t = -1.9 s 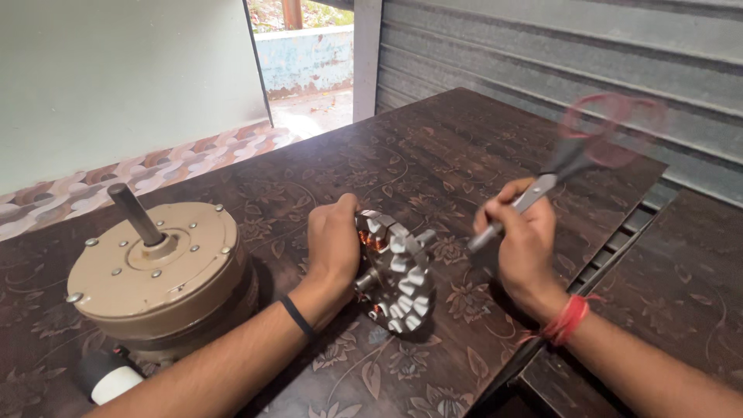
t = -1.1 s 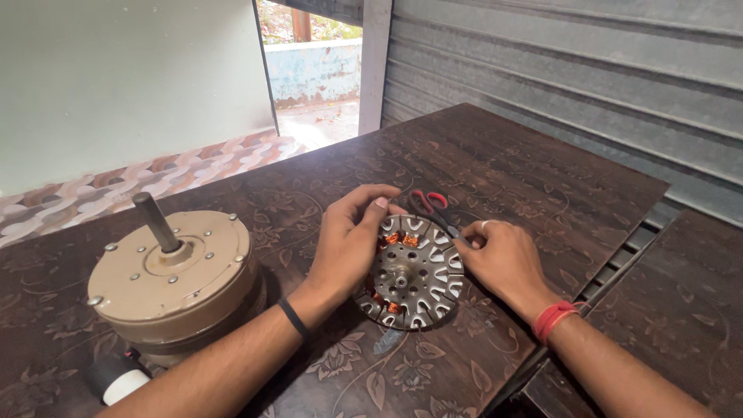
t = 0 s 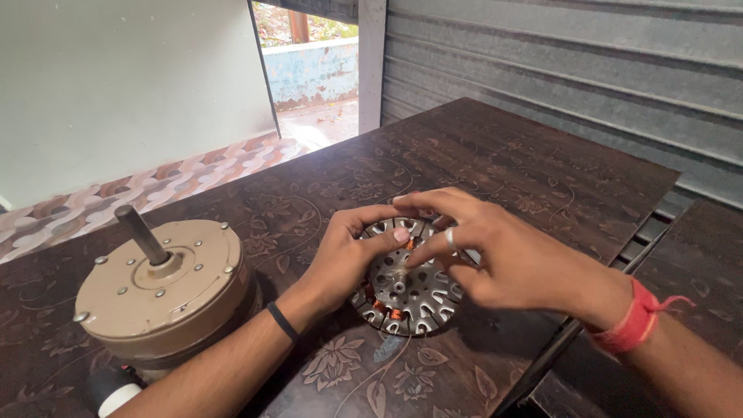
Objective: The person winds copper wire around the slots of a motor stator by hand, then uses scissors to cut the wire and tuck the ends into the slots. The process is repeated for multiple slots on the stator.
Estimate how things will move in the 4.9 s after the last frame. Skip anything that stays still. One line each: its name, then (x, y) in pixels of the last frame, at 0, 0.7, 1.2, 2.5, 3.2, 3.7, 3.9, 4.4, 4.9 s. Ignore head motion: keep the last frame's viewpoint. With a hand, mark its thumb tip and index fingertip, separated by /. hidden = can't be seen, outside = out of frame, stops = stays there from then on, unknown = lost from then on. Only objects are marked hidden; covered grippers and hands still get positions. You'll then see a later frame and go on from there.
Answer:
left hand: (404, 233)/(416, 217) (399, 240)/(414, 226) (393, 240)/(416, 224) (417, 253)/(421, 224) (420, 207)/(448, 246) (421, 183)/(403, 252) (440, 213)/(424, 257) (391, 219)/(388, 254) (398, 240)/(385, 276)
right hand: (454, 272)/(413, 273) (435, 305)/(408, 280) (454, 301)/(419, 275) (438, 209)/(431, 201) (441, 211)/(438, 202) (434, 218)/(438, 214) (434, 220)/(436, 216) (429, 226)/(417, 203) (421, 244)/(415, 210)

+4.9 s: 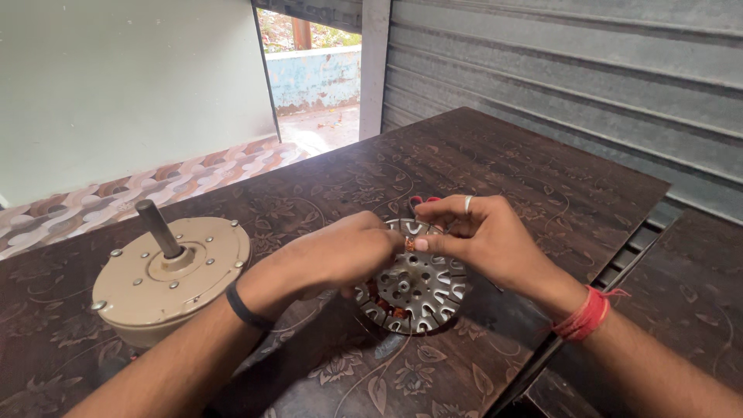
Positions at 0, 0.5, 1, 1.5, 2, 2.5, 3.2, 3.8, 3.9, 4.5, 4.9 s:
left hand: (400, 239)/(387, 274) (394, 238)/(374, 273) (400, 248)/(376, 278) (388, 285)/(364, 304) (396, 339)/(364, 350) (404, 378)/(366, 385) (395, 259)/(382, 261) (392, 261)/(385, 268) (389, 269)/(386, 278) (383, 308)/(377, 317) outside
right hand: (422, 243)/(416, 211) (421, 252)/(413, 223) (423, 257)/(412, 235) (424, 272)/(412, 253) (421, 277)/(403, 242) (419, 275)/(406, 237) (418, 257)/(411, 251) (422, 264)/(411, 256) (422, 263)/(411, 254) (415, 247)/(411, 249) (411, 247)/(411, 247)

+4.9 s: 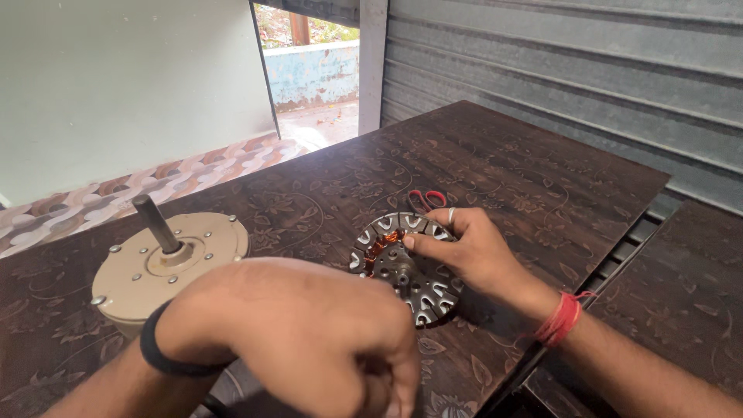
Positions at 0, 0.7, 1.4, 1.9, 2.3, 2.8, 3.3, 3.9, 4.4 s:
left hand: (357, 413)/outside (434, 288)/(382, 284) (401, 203)/(394, 207) (402, 197)/(385, 200) (397, 216)/(388, 213) (395, 221)/(374, 237) (396, 221)/(378, 233) (393, 225)/(376, 235) (391, 229)/(383, 234)
right hand: (408, 241)/(408, 241) (419, 239)/(402, 214) (424, 249)/(417, 252) (426, 237)/(415, 211) (428, 227)/(414, 208) (423, 234)/(413, 215) (418, 235)/(408, 229) (415, 240)/(405, 235) (415, 243)/(408, 244)

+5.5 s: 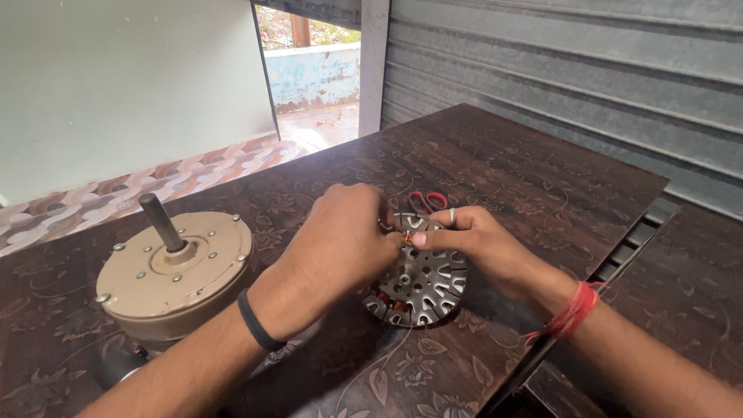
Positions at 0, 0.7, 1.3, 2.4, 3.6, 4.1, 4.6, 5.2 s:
left hand: (398, 233)/(383, 226) (391, 265)/(392, 250) outside/(454, 404) (417, 231)/(422, 214) (380, 220)/(396, 220) (377, 220)/(396, 232) (376, 219)/(396, 228) (371, 222)/(406, 217)
right hand: (417, 240)/(407, 243) (433, 210)/(408, 233) (428, 236)/(416, 205) (478, 221)/(465, 208) (443, 252)/(430, 223) (449, 252)/(421, 236) (443, 256)/(418, 238) (440, 315)/(418, 295)

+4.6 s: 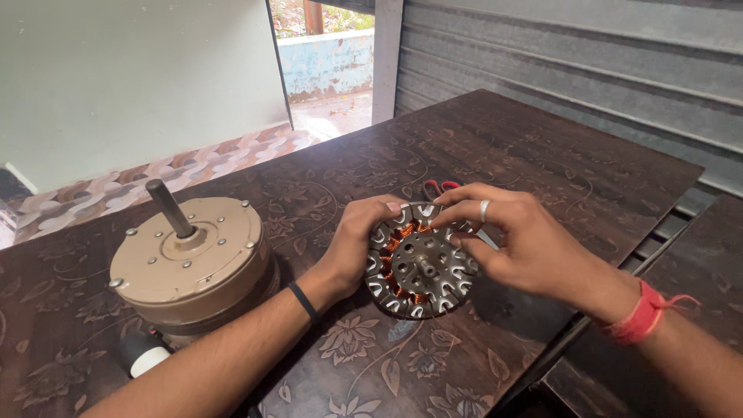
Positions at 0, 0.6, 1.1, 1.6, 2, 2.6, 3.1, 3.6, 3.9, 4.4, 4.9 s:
left hand: (391, 205)/(412, 215) (386, 208)/(422, 203) (420, 226)/(418, 205) (423, 230)/(418, 207) (424, 232)/(428, 200) (420, 233)/(437, 204) (413, 226)/(422, 232) (407, 224)/(422, 233) (408, 226)/(421, 233) (413, 226)/(423, 232) (421, 227)/(428, 231)
right hand: (461, 244)/(435, 225) (457, 306)/(434, 284) (472, 278)/(472, 272) (474, 178)/(468, 175) (448, 183)/(448, 179) (446, 176)/(445, 175) (465, 215)/(471, 218) (463, 220)/(475, 227) (448, 246)/(465, 259) (394, 355)/(412, 347) (455, 236)/(485, 196)

